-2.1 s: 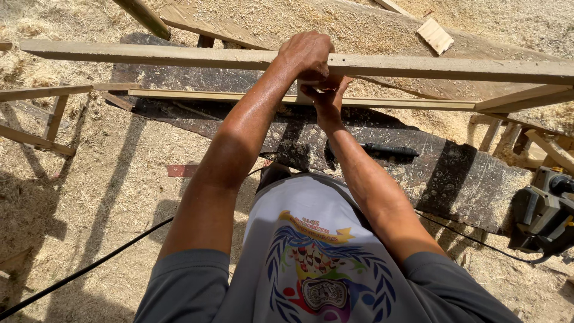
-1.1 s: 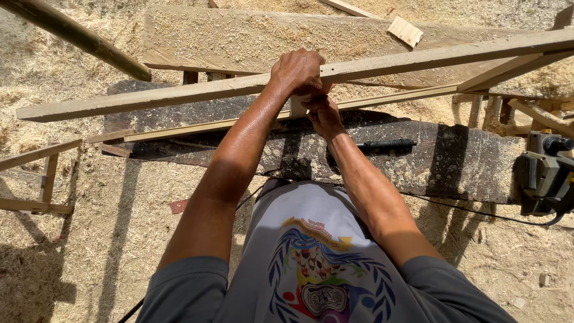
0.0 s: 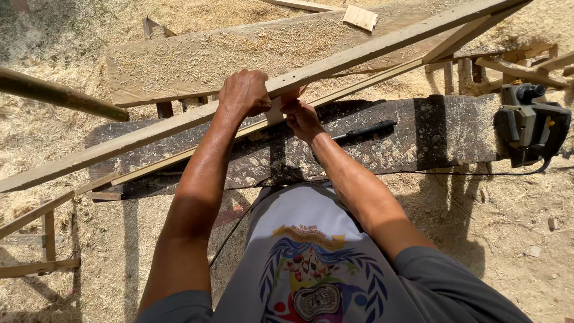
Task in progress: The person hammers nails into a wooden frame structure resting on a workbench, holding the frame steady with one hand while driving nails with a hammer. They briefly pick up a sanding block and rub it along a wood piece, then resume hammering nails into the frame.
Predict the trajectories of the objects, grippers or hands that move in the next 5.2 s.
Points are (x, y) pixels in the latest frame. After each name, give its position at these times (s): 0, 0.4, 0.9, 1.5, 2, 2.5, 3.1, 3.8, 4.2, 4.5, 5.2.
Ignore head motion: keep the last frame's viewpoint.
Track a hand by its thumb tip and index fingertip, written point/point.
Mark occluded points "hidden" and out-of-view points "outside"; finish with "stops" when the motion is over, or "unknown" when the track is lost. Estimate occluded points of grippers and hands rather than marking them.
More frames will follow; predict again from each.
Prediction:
steel nail: hidden hidden hidden hidden hidden (306, 94) (273, 71) (272, 69) (271, 67) (272, 64) (275, 64)
left hand: (264, 97)/(259, 92) (276, 99)/(255, 88) (265, 101)/(254, 96) (271, 95)/(255, 87) (270, 95)/(258, 84) (260, 67)/(259, 66) (278, 72)/(275, 68) (254, 67)/(260, 59) (267, 73)/(274, 63) (268, 69)/(275, 59) (266, 68)/(276, 59)
right hand: (276, 102)/(286, 99) (287, 96)/(285, 96) (281, 87)/(282, 84) (295, 90)/(300, 77) (283, 136)/(275, 128) (298, 90)/(292, 69) (279, 78)/(280, 61) (319, 117)/(311, 109) (339, 136)/(334, 127) (338, 136)/(339, 130) (359, 85)/(359, 93)

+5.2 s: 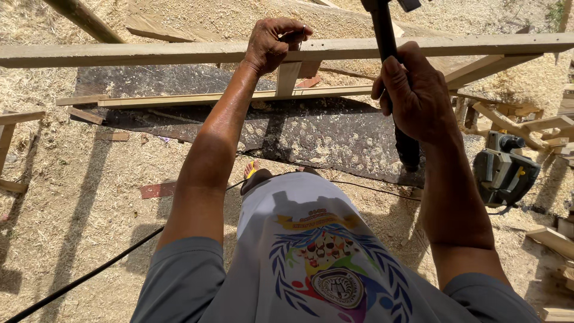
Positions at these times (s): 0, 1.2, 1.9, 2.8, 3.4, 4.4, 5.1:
black claw hammer: (393, 72) (342, 64) (350, 63) (365, 81) (343, 98) (369, 88) (342, 98)
long wooden frame: (289, 71) (289, 71) (289, 71) (302, 87) (289, 92) (295, 89) (295, 89)
steel nail: (305, 37) (304, 39) (303, 40) (320, 64) (300, 66) (306, 63) (305, 63)
left hand: (295, 37)/(308, 32) (300, 42)/(306, 40) (302, 37)/(307, 38) (301, 75)/(296, 70) (299, 75)/(296, 65) (302, 65)/(305, 63) (294, 66)/(306, 61)
right hand: (389, 63)/(382, 76) (338, 45)/(340, 75) (347, 50)/(347, 78) (361, 69)/(360, 96) (339, 86)/(343, 108) (356, 84)/(352, 99) (349, 78)/(346, 100)

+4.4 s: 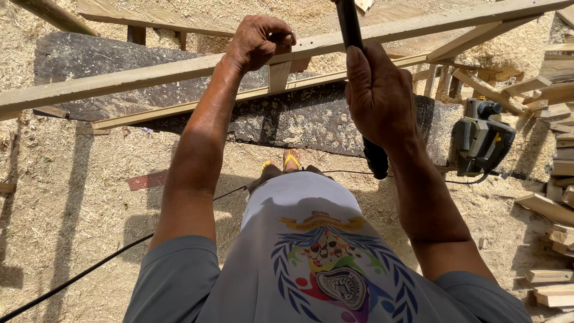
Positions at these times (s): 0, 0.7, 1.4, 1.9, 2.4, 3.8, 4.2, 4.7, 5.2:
black claw hammer: (359, 63) (329, 75) (357, 70) (501, 72) (500, 46) (384, 19) (530, 63) (351, 59) (341, 118)
long wooden frame: (280, 69) (280, 69) (280, 69) (280, 69) (280, 69) (288, 60) (283, 64) stops
left hand: (288, 41)/(291, 39) (279, 43)/(292, 36) (293, 49)/(292, 49) (293, 51)/(296, 48) (294, 46)/(298, 46) (292, 55)/(288, 38) (292, 50)/(280, 42) (294, 50)/(278, 36) (261, 56)/(257, 54)
right hand: (347, 59)/(344, 78) (339, 53)/(337, 79) (368, 48)/(357, 81) (460, 35)/(419, 49) (520, 31)/(465, 42) (379, 43)/(375, 59) (528, 13)/(478, 21) (348, 59)/(354, 81) (332, 120)/(338, 117)

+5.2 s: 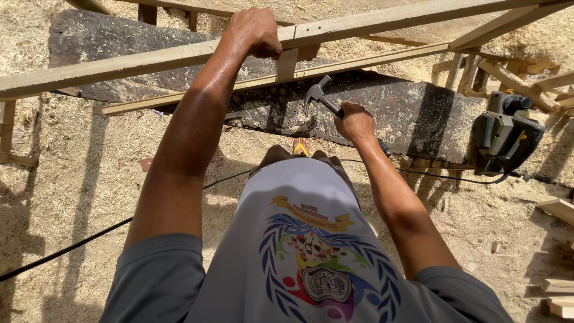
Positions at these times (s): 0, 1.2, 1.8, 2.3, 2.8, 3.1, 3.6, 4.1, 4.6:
black claw hammer: (343, 116) (336, 115) (336, 115) (336, 115) (336, 115) (336, 118) (355, 107) (349, 76) (343, 71)
right hand: (336, 117)/(343, 114) (289, 56)/(294, 40) (290, 55)/(293, 42) (291, 54)/(298, 31) (319, 100)/(338, 85) (328, 116)/(334, 109) (354, 104)/(351, 118) (344, 59)/(351, 81) (341, 54)/(346, 79)

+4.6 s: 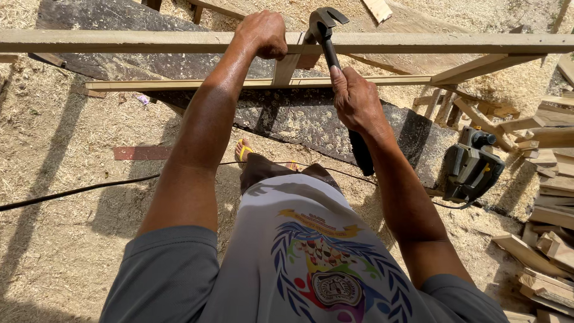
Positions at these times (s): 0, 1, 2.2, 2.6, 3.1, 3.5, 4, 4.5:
black claw hammer: (338, 78) (506, 114) (333, 85) (336, 87) (338, 87) (338, 87) (335, 93) (294, 130)
left hand: (270, 50)/(270, 48) (273, 50)/(273, 49) (269, 50)/(268, 47) (272, 52)/(271, 40) (279, 53)/(274, 40) (272, 45)/(271, 36) (288, 59)/(284, 54) (283, 56)/(281, 59)
right hand: (336, 66)/(337, 91) (494, 67)/(432, 59) (332, 73)/(335, 91) (333, 74)/(334, 91) (333, 75)/(335, 92) (335, 74)/(337, 90) (331, 85)/(333, 103) (282, 132)/(292, 126)

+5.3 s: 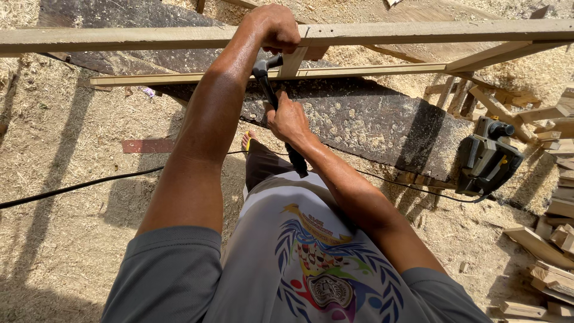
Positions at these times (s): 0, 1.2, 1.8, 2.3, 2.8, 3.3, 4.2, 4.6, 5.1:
black claw hammer: (278, 109) (332, 70) (386, 55) (349, 52) (348, 61) (346, 60) (350, 64) (345, 65) (345, 65)
left hand: (279, 48)/(283, 51) (275, 47)/(277, 49) (279, 46)/(282, 47) (281, 47)/(284, 48) (282, 44)/(285, 47) (285, 46)/(287, 50) (288, 34)/(277, 31) outside (307, 1)/(307, 4)
right hand: (271, 110)/(278, 102) (332, 55)/(331, 76) (403, 42)/(382, 69) (356, 38)/(350, 65) (344, 43)/(347, 72) (344, 42)/(349, 67) (341, 53)/(352, 71) (336, 55)/(344, 72) (337, 54)/(342, 75)

